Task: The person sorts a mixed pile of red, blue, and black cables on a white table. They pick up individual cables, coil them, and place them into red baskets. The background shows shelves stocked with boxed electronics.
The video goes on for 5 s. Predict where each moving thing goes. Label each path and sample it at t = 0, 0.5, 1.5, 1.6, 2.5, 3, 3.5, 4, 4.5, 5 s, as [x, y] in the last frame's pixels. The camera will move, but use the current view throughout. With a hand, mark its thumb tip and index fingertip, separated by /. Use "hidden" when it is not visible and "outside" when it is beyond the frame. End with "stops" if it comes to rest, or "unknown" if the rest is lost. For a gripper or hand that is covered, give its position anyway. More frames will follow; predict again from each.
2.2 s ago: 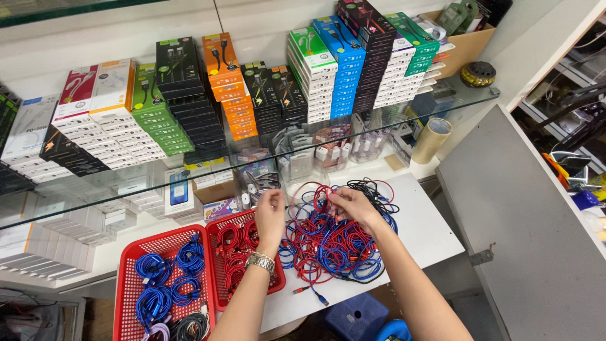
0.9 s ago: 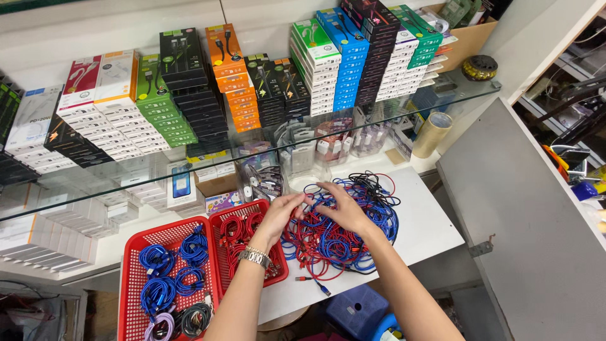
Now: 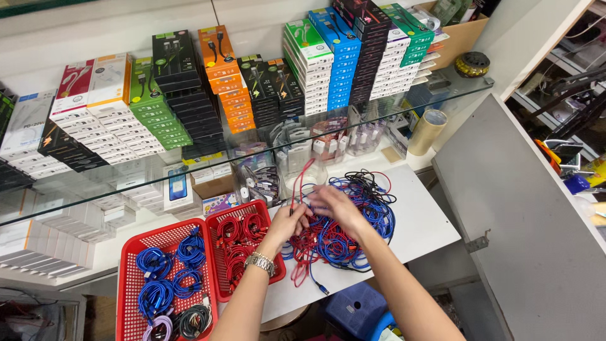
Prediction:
red charging cable: [301, 194] [302, 190] [307, 214] [301, 207] [290, 201] [294, 204] [269, 197] [302, 201] [288, 220] [299, 201]
left hand: [305, 206]/[311, 217] [304, 205]/[307, 205] [305, 202]/[309, 206] [301, 197]/[304, 199] [284, 198]/[288, 202] [277, 198]/[288, 196] [259, 191]/[263, 196] [308, 200]/[310, 204] [282, 193]/[292, 213] [286, 200]/[293, 213]
right hand: [323, 190]/[314, 189] [332, 191]/[323, 196] [323, 206]/[309, 210] [325, 199]/[311, 204] [353, 196]/[354, 201] [314, 201]/[313, 207] [345, 211]/[346, 217] [341, 218]/[336, 210] [342, 220]/[339, 199] [330, 189]/[327, 192]

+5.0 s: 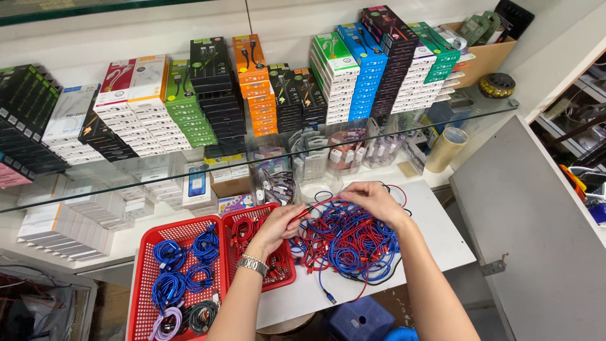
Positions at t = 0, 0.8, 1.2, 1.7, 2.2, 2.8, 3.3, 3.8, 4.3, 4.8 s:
red charging cable: [314, 207] [321, 198] [305, 211] [332, 206] [312, 213] [315, 206] [313, 208] [342, 203] [303, 198] [321, 212]
left hand: [302, 204]/[308, 218] [310, 201]/[319, 209] [305, 186]/[314, 190] [324, 206]/[330, 219] [310, 194]/[312, 202] [314, 204]/[314, 204] [300, 192]/[305, 202] [326, 205]/[326, 219] [302, 184]/[312, 183] [312, 201]/[318, 211]
right hand: [345, 197]/[342, 200] [367, 178]/[361, 181] [308, 240]/[302, 251] [354, 183]/[353, 192] [320, 227]/[313, 237] [343, 214]/[337, 224] [347, 240]/[343, 250] [385, 167]/[374, 168] [316, 238]/[308, 243] [345, 206]/[338, 209]

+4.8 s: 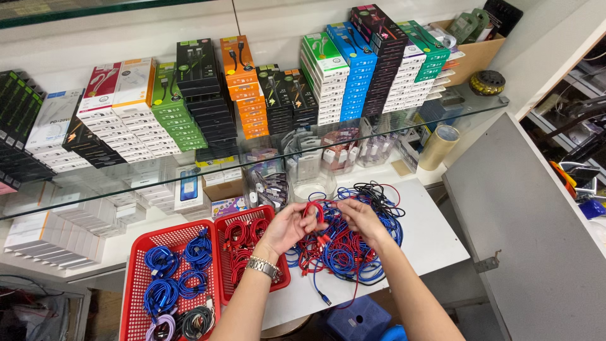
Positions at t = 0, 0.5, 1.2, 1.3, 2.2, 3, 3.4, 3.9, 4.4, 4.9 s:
red charging cable: [314, 213] [308, 221] [288, 229] [292, 228] [275, 226] [276, 213] [275, 216] [264, 212] [277, 211] [260, 223]
left hand: [305, 202]/[311, 212] [306, 211]/[306, 227] [288, 221]/[285, 239] [284, 213]/[286, 231] [270, 206]/[278, 222] [274, 218]/[269, 220] [271, 216]/[277, 213] [258, 212]/[249, 207] [274, 216]/[268, 214] [254, 232]/[246, 225]
right hand: [339, 206]/[332, 209] [327, 210]/[323, 219] [319, 211]/[315, 215] [317, 206]/[314, 210] [282, 220]/[277, 218] [283, 211]/[284, 206] [286, 216]/[276, 209] [285, 218]/[283, 220] [283, 215]/[280, 213] [266, 221]/[267, 213]

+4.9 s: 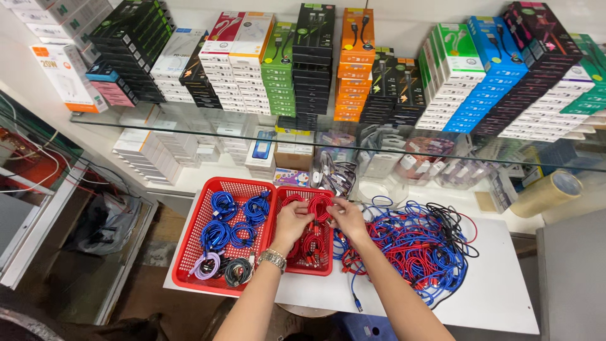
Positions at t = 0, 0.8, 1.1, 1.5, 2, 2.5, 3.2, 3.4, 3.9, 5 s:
grey charging cable: hidden hidden hidden [356, 208] [358, 200] [380, 216] [375, 238] [388, 230] [383, 227] [353, 199]
left hand: [313, 214]/[307, 204] [307, 218]/[302, 206] [326, 210]/[323, 203] [352, 214]/[351, 212] [356, 205]/[357, 182] [394, 194]/[404, 195] [393, 195]/[405, 199] [403, 229]/[408, 237] [386, 207]/[389, 191] [349, 180]/[355, 190]
right hand: [328, 208]/[331, 200] [321, 210]/[320, 205] [331, 212]/[332, 208] [358, 225]/[357, 213] [369, 197]/[365, 190] [404, 225]/[390, 226] [389, 247]/[373, 243] [425, 212]/[401, 209] [397, 206]/[387, 217] [380, 202]/[382, 187]

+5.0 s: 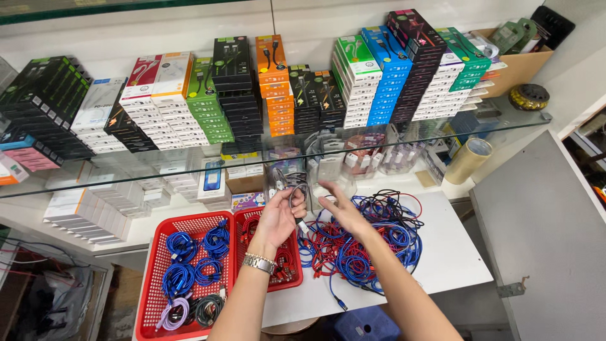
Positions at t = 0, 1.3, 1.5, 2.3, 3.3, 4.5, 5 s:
grey charging cable: [296, 204] [312, 210] [304, 206] [309, 197] [264, 209] [311, 216] [308, 213]
left hand: [288, 188]/[296, 195] [309, 207]/[320, 219] [300, 189]/[309, 193] [298, 181]/[307, 181] [265, 208]/[260, 216] [302, 200]/[305, 217] [306, 202]/[304, 211]
right hand: [323, 202]/[323, 188] [333, 198]/[329, 200] [306, 235]/[302, 244] [303, 224]/[305, 239] [364, 202]/[362, 211] [348, 198]/[345, 202] [315, 221]/[311, 226]

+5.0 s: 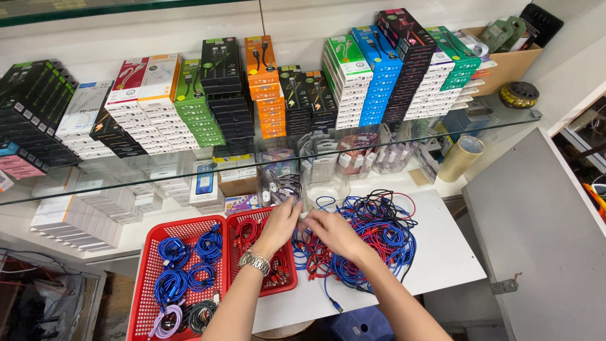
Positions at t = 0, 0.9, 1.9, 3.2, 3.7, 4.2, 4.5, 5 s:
grey charging cable: [303, 214] [314, 214] [320, 218] [322, 213] [319, 215] [314, 218] [284, 230] [211, 281]
left hand: [300, 203]/[299, 212] [311, 216]/[310, 219] [311, 219]/[314, 222] [320, 223]/[321, 216] [312, 216]/[311, 210] [304, 224]/[303, 219] [274, 237]/[273, 231] [200, 289]/[198, 287]
right hand: [309, 223]/[306, 227] [325, 208]/[323, 209] [336, 226]/[326, 222] [329, 212]/[326, 211] [328, 217]/[323, 212] [325, 217]/[323, 212] [295, 226]/[292, 220] [223, 275]/[224, 270]

